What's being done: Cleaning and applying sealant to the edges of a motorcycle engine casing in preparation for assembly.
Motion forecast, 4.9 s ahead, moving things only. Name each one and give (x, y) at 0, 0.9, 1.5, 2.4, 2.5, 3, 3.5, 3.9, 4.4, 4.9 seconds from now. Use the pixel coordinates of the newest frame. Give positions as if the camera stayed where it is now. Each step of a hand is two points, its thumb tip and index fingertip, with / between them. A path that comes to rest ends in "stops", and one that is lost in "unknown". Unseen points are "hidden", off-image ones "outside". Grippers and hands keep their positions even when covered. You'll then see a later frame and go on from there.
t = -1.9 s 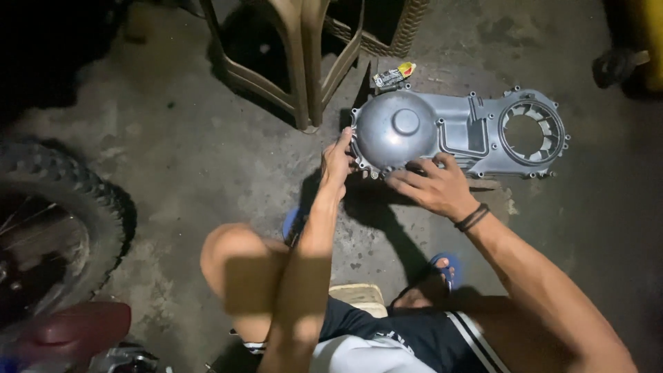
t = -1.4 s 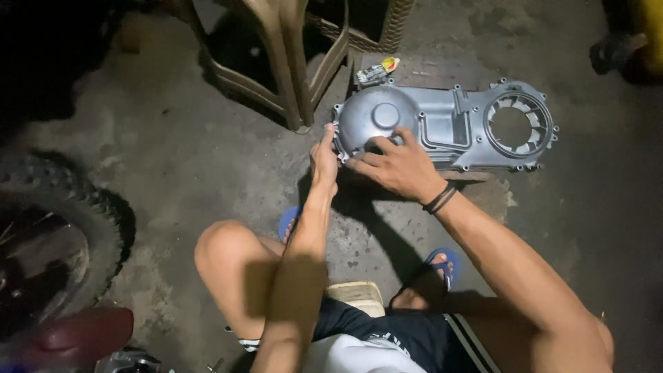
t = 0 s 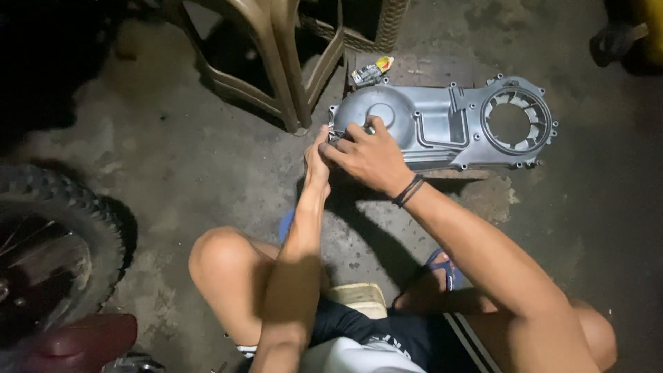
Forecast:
crumpled grey cloth rag: (350, 134) (355, 132) (388, 134) (603, 158) (609, 152) (578, 136) (494, 158) (496, 161) (475, 162) (476, 162)
left hand: (325, 123)/(337, 136) (326, 124)/(335, 134) (318, 126)/(324, 139) (286, 123)/(277, 123) (295, 114)/(280, 104) (387, 78)/(382, 55) (365, 100)/(360, 96) (375, 103)/(377, 102) (386, 105)/(383, 105) (406, 92)/(406, 94)
right hand: (334, 150)/(336, 151) (338, 147)/(341, 153) (358, 156)/(359, 158) (618, 150)/(625, 128) (629, 144)/(631, 124) (587, 129)/(602, 113) (485, 157)/(491, 157) (493, 160)/(502, 164) (470, 160)/(476, 165) (469, 161)/(479, 162)

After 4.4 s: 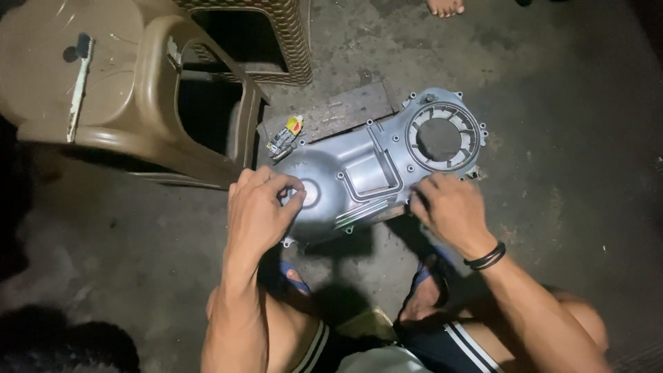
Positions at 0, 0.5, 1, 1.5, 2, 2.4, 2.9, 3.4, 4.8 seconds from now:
crumpled grey cloth rag: (417, 196) (417, 199) (441, 184) (429, 187) (417, 195) (419, 193) (414, 193) (418, 187) (422, 184)
left hand: (302, 194)/(300, 194) (316, 177)/(317, 179) (299, 166)/(298, 163) (293, 164)/(291, 157) (281, 161)/(276, 156) (279, 161)/(273, 156) (276, 159)/(273, 154) (272, 163)/(268, 158) (278, 172)/(271, 162)
right hand: (411, 198)/(420, 197) (410, 201)/(421, 197) (437, 188)/(448, 185) (427, 192)/(437, 186) (410, 199)/(420, 198) (411, 196)/(420, 193) (408, 202)/(415, 192) (412, 195)/(418, 184) (419, 189)/(423, 176)

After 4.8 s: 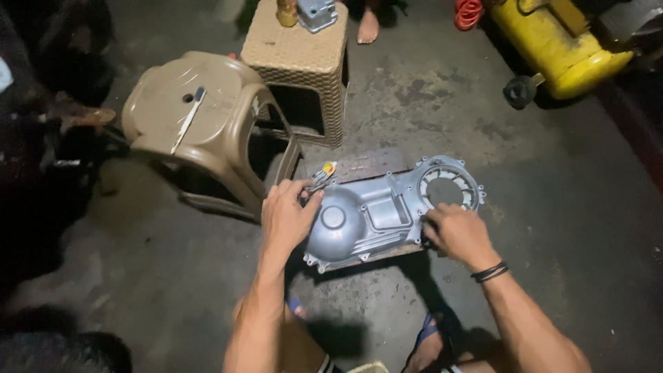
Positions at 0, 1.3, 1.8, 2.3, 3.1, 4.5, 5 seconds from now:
crumpled grey cloth rag: (430, 228) (95, 309) outside outside outside outside outside
left hand: (319, 192)/(313, 186) outside outside outside outside outside outside
right hand: (427, 231)/(431, 221) (79, 302)/(90, 283) outside outside outside outside outside

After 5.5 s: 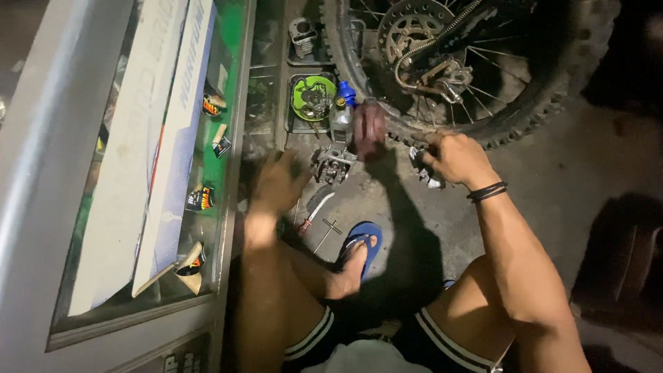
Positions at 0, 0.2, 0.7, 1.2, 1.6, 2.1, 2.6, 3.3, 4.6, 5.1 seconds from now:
crumpled grey cloth rag: (425, 167) (431, 167) (467, 175) (524, 197) (515, 196) (525, 203) (660, 322) outside outside outside
left hand: (311, 173)/(299, 155) (315, 173)/(301, 155) (347, 168)/(333, 142) (386, 171)/(375, 143) (384, 175)/(374, 145) (398, 176)/(390, 148) (554, 237)/(563, 203) outside outside outside
right hand: (421, 158)/(429, 151) (428, 156)/(435, 148) (470, 165)/(476, 150) (526, 186)/(536, 177) (521, 184)/(529, 175) (530, 193)/(539, 185) outside outside outside outside

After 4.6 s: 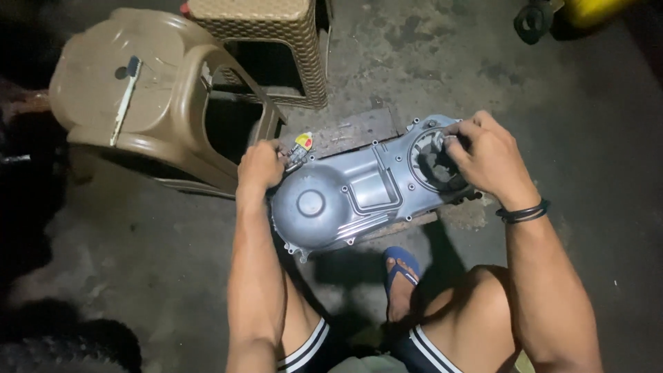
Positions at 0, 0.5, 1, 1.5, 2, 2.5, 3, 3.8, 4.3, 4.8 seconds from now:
crumpled grey cloth rag: (448, 157) (459, 152) (474, 171) (366, 210) (360, 210) (390, 196) (392, 194) (397, 192) (395, 192) (416, 189)
small yellow and black paste tube: (298, 150) (297, 137) (339, 149) (346, 172) (277, 231) (278, 231) (292, 228) (289, 232) (276, 223) (289, 184)
left hand: (281, 159)/(281, 149) (283, 156)/(282, 148) (327, 171)/(324, 167) (332, 196)/(328, 183) (274, 247)/(269, 236) (284, 232)/(265, 245) (298, 232)/(281, 236) (293, 231)/(280, 234) (277, 224)/(271, 224) (288, 192)/(291, 183)
right hand: (451, 140)/(450, 134) (469, 134)/(470, 131) (486, 158)/(484, 155) (356, 190)/(352, 178) (349, 201)/(345, 194) (378, 188)/(375, 175) (382, 185)/(378, 172) (386, 183)/(381, 170) (384, 183)/(381, 168) (408, 178)/(403, 166)

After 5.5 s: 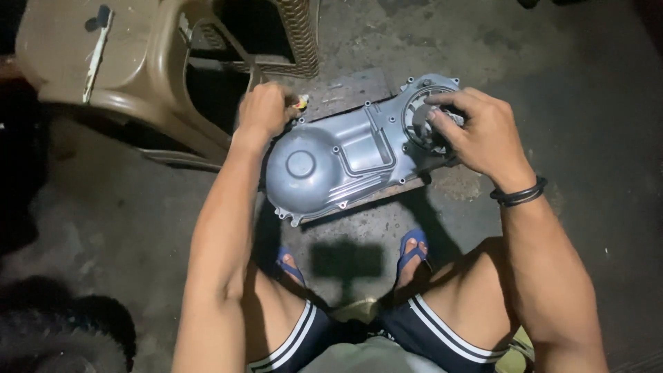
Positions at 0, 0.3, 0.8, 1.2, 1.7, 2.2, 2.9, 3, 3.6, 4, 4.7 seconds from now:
crumpled grey cloth rag: (438, 128) (420, 129) (216, 211) (204, 210) (212, 203) (216, 202) (238, 199) (239, 200) (228, 191) (253, 194) (260, 200)
small yellow and black paste tube: (296, 104) (294, 108) (278, 116) stops
left hand: (295, 112)/(293, 105) (283, 103)/(282, 96) (216, 216)/(212, 193) (205, 224)/(201, 210) (211, 217)/(208, 204) (217, 216)/(212, 206) (236, 213)/(234, 198) (237, 213)/(235, 201) (229, 196)/(229, 189) (248, 188)/(249, 186) (247, 185)/(252, 187)
right hand: (434, 113)/(430, 99) (411, 117)/(407, 103) (300, 225)/(292, 183) (314, 226)/(295, 184) (327, 230)/(304, 198) (333, 220)/(304, 195) (335, 223)/(307, 198) (345, 220)/(321, 195) (347, 218)/(317, 196) (347, 216)/(322, 189) (337, 214)/(317, 189)

